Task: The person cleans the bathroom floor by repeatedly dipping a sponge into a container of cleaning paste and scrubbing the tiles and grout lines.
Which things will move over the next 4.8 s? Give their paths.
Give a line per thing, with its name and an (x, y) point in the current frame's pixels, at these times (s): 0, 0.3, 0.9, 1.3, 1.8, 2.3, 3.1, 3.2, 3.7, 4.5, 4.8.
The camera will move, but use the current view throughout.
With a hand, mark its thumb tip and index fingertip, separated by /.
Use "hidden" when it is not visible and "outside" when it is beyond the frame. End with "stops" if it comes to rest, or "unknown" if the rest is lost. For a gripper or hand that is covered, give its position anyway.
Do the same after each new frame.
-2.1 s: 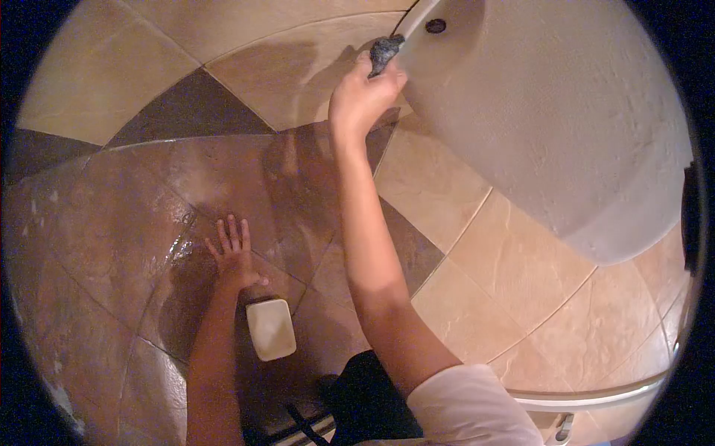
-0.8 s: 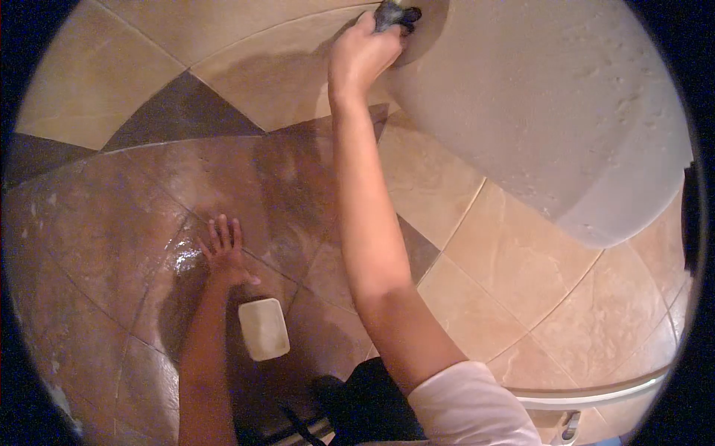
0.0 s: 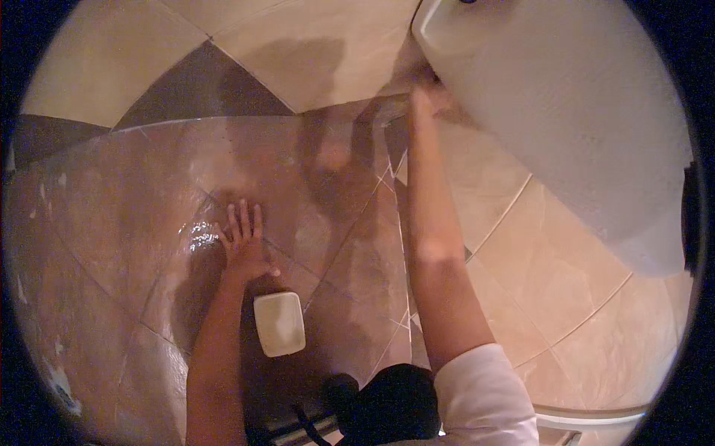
dark scouring sponge: (430, 78) (383, 67) (396, 107) (387, 107) (325, 118) (296, 132) (309, 322) (342, 246) (374, 162) (345, 116) (373, 117)
right hand: (418, 72)/(435, 80) (377, 80)/(398, 71) (373, 106)/(385, 107) (368, 109)/(379, 107) (310, 128)/(323, 125) (291, 138)/(294, 128) (327, 327)/(306, 310) (358, 260)/(349, 236) (368, 169)/(374, 160) (348, 132)/(356, 126) (362, 132)/(372, 130)

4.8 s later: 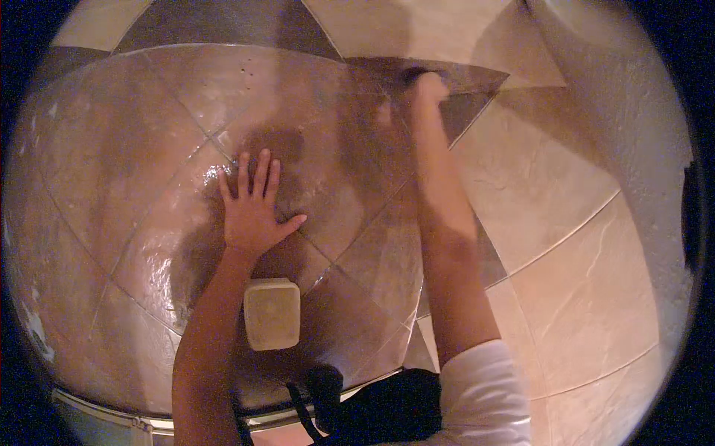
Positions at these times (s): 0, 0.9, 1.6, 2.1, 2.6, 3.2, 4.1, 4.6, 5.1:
dark scouring sponge: (425, 74) (537, 58) (514, 85) (545, 85) (561, 99) (537, 107) (569, 107) (495, 101) (472, 101)
right hand: (407, 88)/(419, 89) (503, 51)/(543, 63) (505, 63)/(522, 68) (528, 67)/(538, 67) (530, 106)/(537, 99) (515, 127)/(523, 112) (538, 129)/(548, 112) (477, 119)/(481, 100) (461, 117)/(464, 100)

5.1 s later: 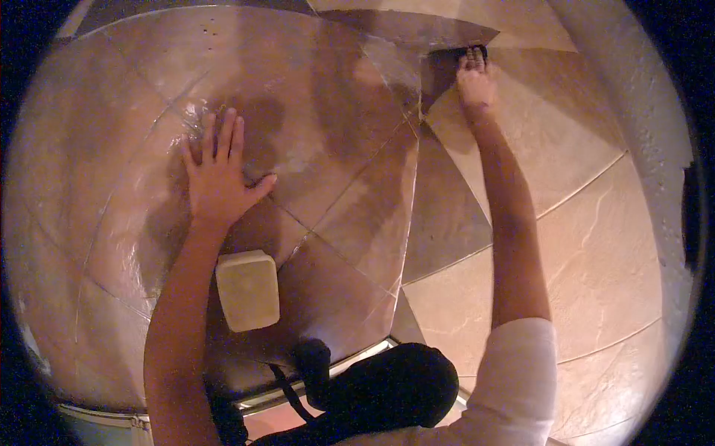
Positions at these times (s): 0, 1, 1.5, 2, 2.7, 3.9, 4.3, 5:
dark scouring sponge: (473, 57) (430, 64) (429, 62) (401, 64) (400, 58) (366, 52) (390, 51) (355, 99)
right hand: (460, 72)/(463, 55) (423, 86)/(424, 71) (421, 74)/(425, 58) (393, 74)/(404, 64) (394, 72)/(401, 49) (335, 67)/(364, 46) (363, 54)/(388, 48) (333, 120)/(346, 91)

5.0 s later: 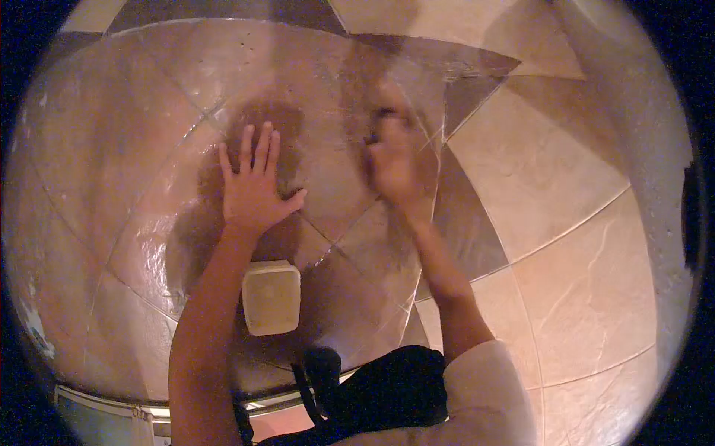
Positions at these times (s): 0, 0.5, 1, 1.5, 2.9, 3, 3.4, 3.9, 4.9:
dark scouring sponge: (383, 123) (411, 91) (377, 61) (338, 61) (464, 153) (457, 159) (469, 131) (468, 168) (461, 180)
right hand: (361, 142)/(375, 115) (379, 92)/(398, 86) (330, 71)/(350, 57) (315, 84)/(336, 63) (457, 167)/(466, 149) (456, 177)/(455, 159) (459, 148)/(461, 129) (458, 184)/(461, 165) (459, 195)/(456, 176)

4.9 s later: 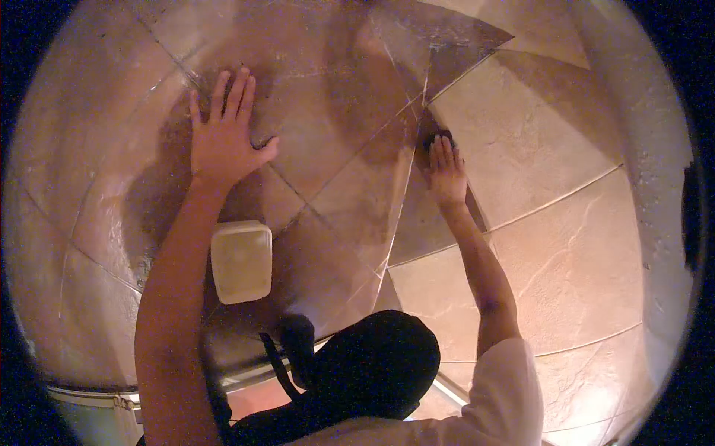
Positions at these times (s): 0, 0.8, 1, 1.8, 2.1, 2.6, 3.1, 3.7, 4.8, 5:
dark scouring sponge: (440, 144) (413, 108) (409, 141) (372, 110) (328, 147) (350, 264) (312, 240) (573, 222) (586, 195) (461, 217)
cream rectangular tub of cleaning paste: (242, 262) (242, 262) (242, 262) (242, 262) (240, 265) (292, 250) (310, 239) stops
left hand: (269, 139)/(252, 75) (249, 149)/(238, 91) (194, 177)/(191, 126) (184, 234)/(176, 194) (225, 240)/(220, 218) (273, 230)/(270, 221) (267, 199)/(273, 188) (239, 225)/(236, 177) (233, 223)/(238, 173) (239, 221)/(240, 170)
right hand: (437, 159)/(435, 139) (405, 117)/(415, 103) (398, 152)/(409, 134) (355, 129)/(363, 112) (339, 153)/(320, 123) (350, 272)/(345, 247) (318, 251)/(312, 240) (548, 235)/(560, 213) (556, 204)/(580, 192) (443, 236)/(453, 215)

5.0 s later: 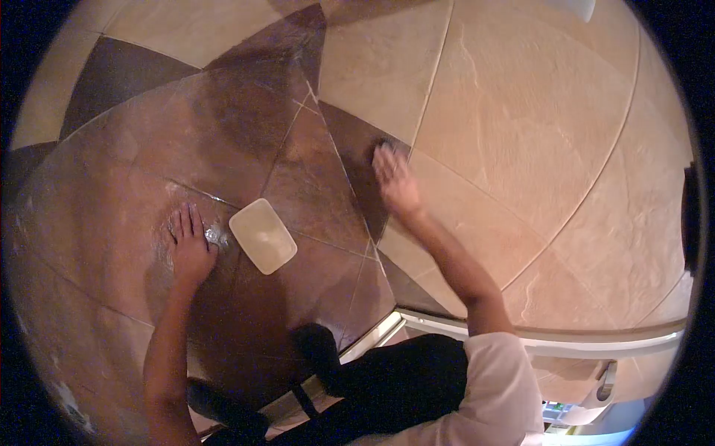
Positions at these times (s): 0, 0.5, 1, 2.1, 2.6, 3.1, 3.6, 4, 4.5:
dark scouring sponge: (385, 154) (375, 93) (369, 59) (388, 156) outside outside (363, 8) outside outside
left hand: (209, 246)/(192, 206) (214, 244)/(191, 208) (217, 245)/(192, 209) (217, 241)/(191, 202) (221, 251)/(187, 210) (221, 249)/(188, 210) (223, 247)/(188, 210) (226, 241)/(193, 203) (225, 241)/(192, 205)
right hand: (383, 180)/(377, 157) (374, 115)/(375, 92) (364, 87)/(364, 66) (389, 181)/(375, 161) (432, 18)/outside outside (361, 31)/(361, 16) outside outside

